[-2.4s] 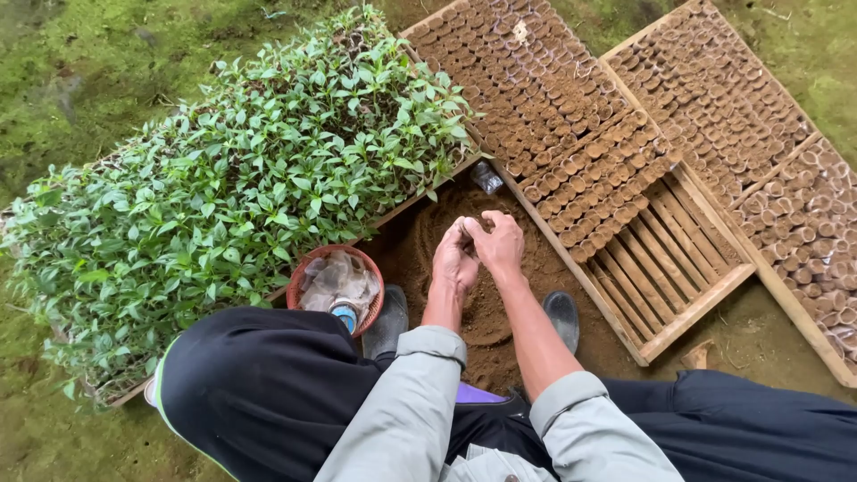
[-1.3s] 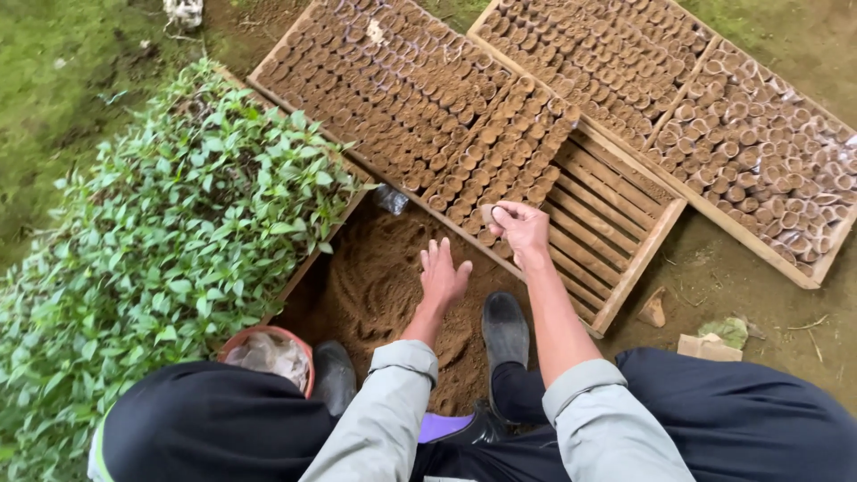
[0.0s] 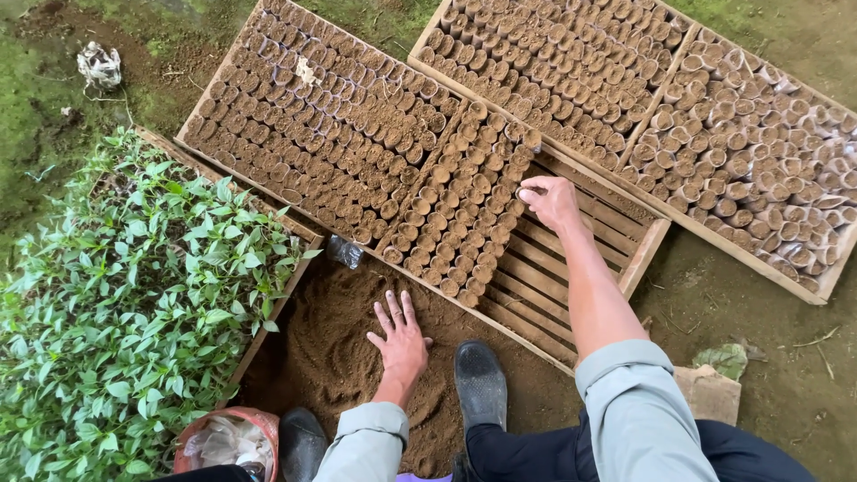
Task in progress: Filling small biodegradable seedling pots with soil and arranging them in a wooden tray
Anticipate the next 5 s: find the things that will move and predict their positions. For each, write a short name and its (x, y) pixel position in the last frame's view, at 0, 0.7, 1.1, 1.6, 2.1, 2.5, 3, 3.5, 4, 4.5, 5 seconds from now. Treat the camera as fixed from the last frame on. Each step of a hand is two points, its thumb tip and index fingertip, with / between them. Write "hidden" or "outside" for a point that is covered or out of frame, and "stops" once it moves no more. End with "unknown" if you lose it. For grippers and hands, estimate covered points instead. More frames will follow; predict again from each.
small translucent seedling pot sleeve: hidden hidden hidden hidden hidden hidden (361, 259) (342, 322) (345, 349) (344, 367) (347, 376)
left hand: (430, 341)/(404, 294) (430, 341)/(405, 295) (431, 343)/(404, 295) (431, 343)/(405, 296) (432, 344)/(405, 297) (429, 337)/(404, 301) (360, 370)/(363, 369) (325, 352)/(347, 356) (337, 354)/(331, 346) (341, 359)/(336, 351) (332, 386)/(335, 373)
right hand: (520, 195)/(519, 184) (521, 195)/(523, 185) (519, 191)/(524, 184) (528, 186)/(527, 188) (533, 185)/(534, 184) (415, 226)/(412, 224) (367, 276)/(374, 275) (349, 308)/(350, 313) (339, 345)/(348, 357) (344, 377)/(344, 373) (347, 371)/(352, 371)

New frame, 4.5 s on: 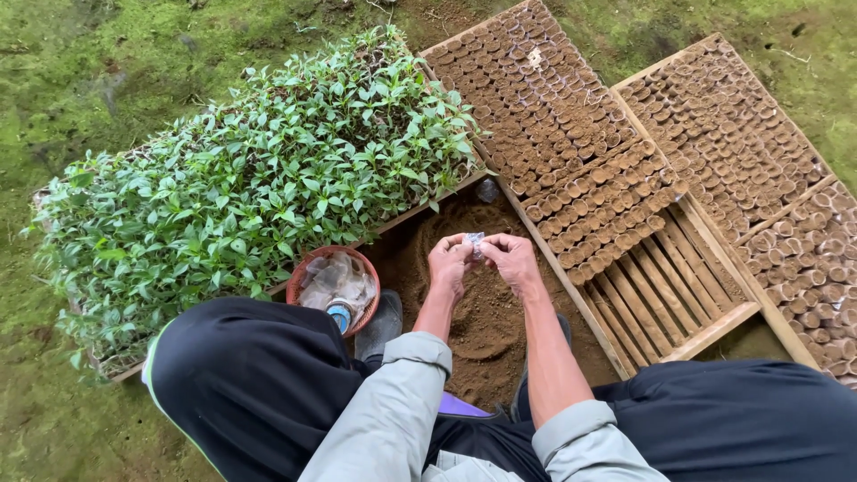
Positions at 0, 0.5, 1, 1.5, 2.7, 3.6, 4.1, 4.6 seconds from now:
small translucent seedling pot sleeve: (474, 245) (483, 246) (488, 244) (487, 246) (487, 249) (481, 247) (464, 249) (423, 231)
left hand: (470, 241)/(465, 236) (468, 247)/(478, 238) (473, 247)/(480, 239) (479, 249)/(483, 251) (477, 252)/(479, 251) (472, 250)/(474, 251) (458, 251)/(458, 248) (420, 237)/(421, 235)
right hand: (480, 246)/(480, 244) (485, 243)/(486, 246) (491, 236)/(489, 244) (493, 237)/(490, 246) (494, 246)/(493, 250) (485, 248)/(487, 250) (469, 254)/(468, 251) (419, 281)/(419, 265)

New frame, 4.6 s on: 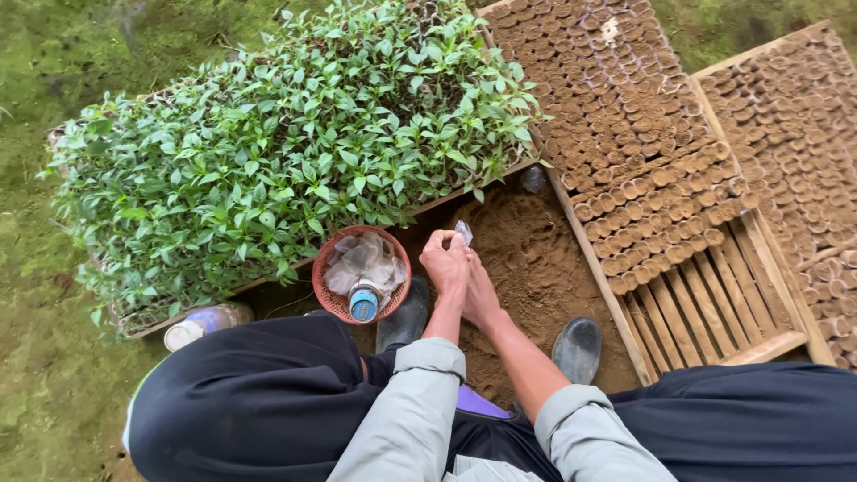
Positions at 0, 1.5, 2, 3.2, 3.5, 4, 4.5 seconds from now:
small translucent seedling pot sleeve: (463, 233) (485, 252) (489, 254) (488, 257) (483, 255) (467, 251) (464, 248)
left hand: (459, 238)/(460, 236) (478, 255)/(483, 255) (483, 256)/(487, 254) (473, 254)/(483, 263) (477, 244)/(482, 241) (458, 239)/(464, 233) (452, 238)/(463, 234)
right hand: (450, 280)/(451, 264) (497, 246)/(494, 244) (496, 249)/(492, 240) (494, 264)/(488, 260) (493, 262)/(484, 257) (493, 255)/(492, 246) (465, 299)/(472, 290)

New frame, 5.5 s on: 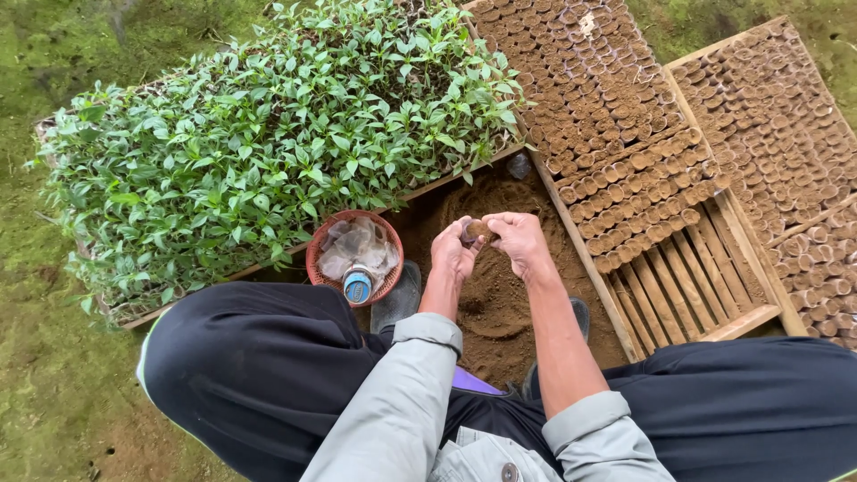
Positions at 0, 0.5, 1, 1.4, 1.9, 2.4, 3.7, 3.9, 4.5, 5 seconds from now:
small translucent seedling pot sleeve: (474, 232) (473, 233) (473, 231) (467, 232) (459, 218) (468, 217) (477, 220) (477, 220) (479, 220) (461, 213)
left hand: (456, 220)/(464, 216) (460, 221)/(465, 215) (457, 221)/(467, 216) (459, 221)/(467, 218) (447, 214)/(460, 210) (456, 210)/(461, 200) (460, 210)/(468, 202) (462, 209)/(470, 201) (470, 208)/(478, 200) (446, 209)/(454, 201)
right hand: (488, 223)/(484, 216) (487, 224)/(481, 216) (487, 222)/(480, 213) (480, 236)/(467, 224) (453, 263)/(456, 241) (460, 275)/(462, 279) (491, 210)/(487, 205) (493, 211)/(487, 204) (482, 213)/(487, 205) (478, 224)/(483, 218)

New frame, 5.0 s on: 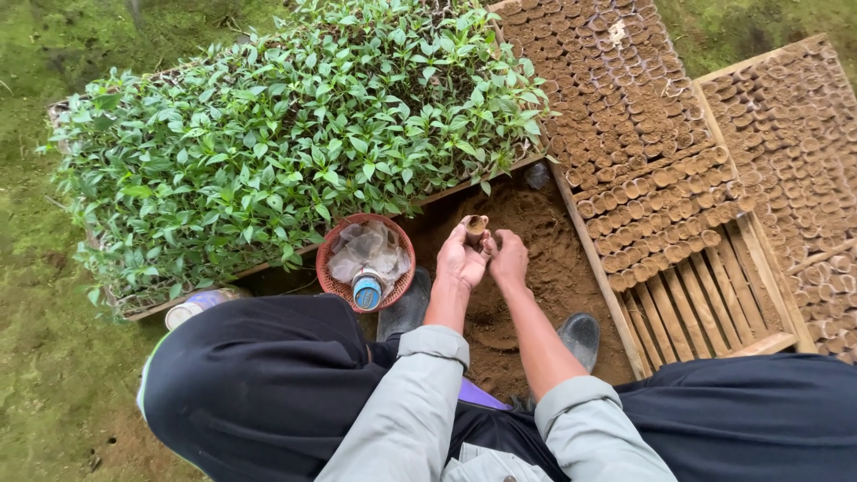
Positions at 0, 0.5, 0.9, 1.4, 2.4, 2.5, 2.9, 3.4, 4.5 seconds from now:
small translucent seedling pot sleeve: (475, 230) (478, 226) (490, 233) (497, 238) (504, 242) (506, 238) (506, 239) (488, 237) (499, 245)
left hand: (460, 225)/(470, 218) (464, 217)/(472, 214) (472, 224)/(482, 224) (483, 224)/(491, 220) (494, 222)/(504, 217) (494, 224)/(505, 220) (494, 226)/(504, 221) (472, 223)/(481, 219) (490, 225)/(495, 218)
right hand: (491, 241)/(496, 234) (458, 271)/(460, 250) (471, 287)/(473, 298) (518, 232)/(516, 226) (514, 229)/(517, 226) (512, 226)/(516, 225) (520, 225)/(521, 229) (482, 297)/(485, 294) (496, 231)/(514, 229)

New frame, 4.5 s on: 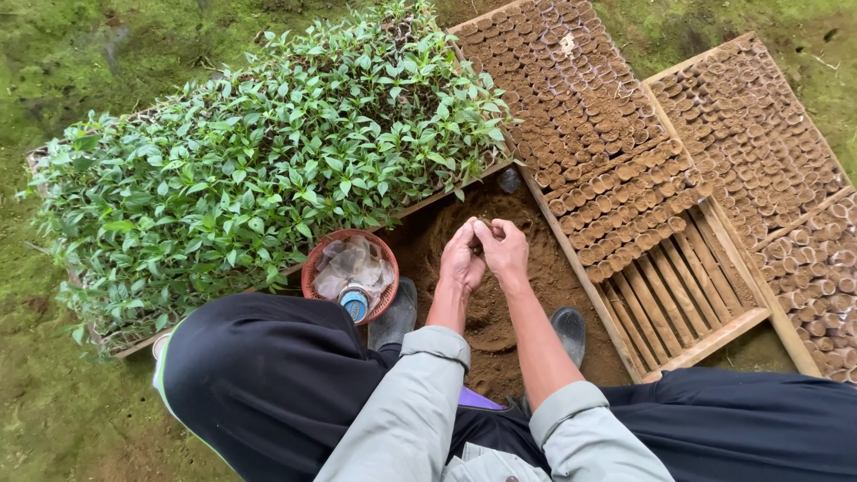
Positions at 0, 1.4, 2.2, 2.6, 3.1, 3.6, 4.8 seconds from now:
small translucent seedling pot sleeve: (479, 240) (517, 249) (672, 228) (702, 217) (691, 220) (696, 219) hidden
left hand: (468, 221)/(473, 215) (502, 230)/(520, 237) (566, 277)/(542, 232) (566, 280)/(545, 232) (570, 278)/(548, 232) (569, 279)/(548, 233) (577, 279)/(553, 231)
right hand: (475, 226)/(493, 223) (524, 238)/(529, 237) (686, 226)/(686, 226) (709, 215)/(712, 213) (692, 217)/(693, 212) (700, 217)/(696, 213) (684, 207)/(689, 203)

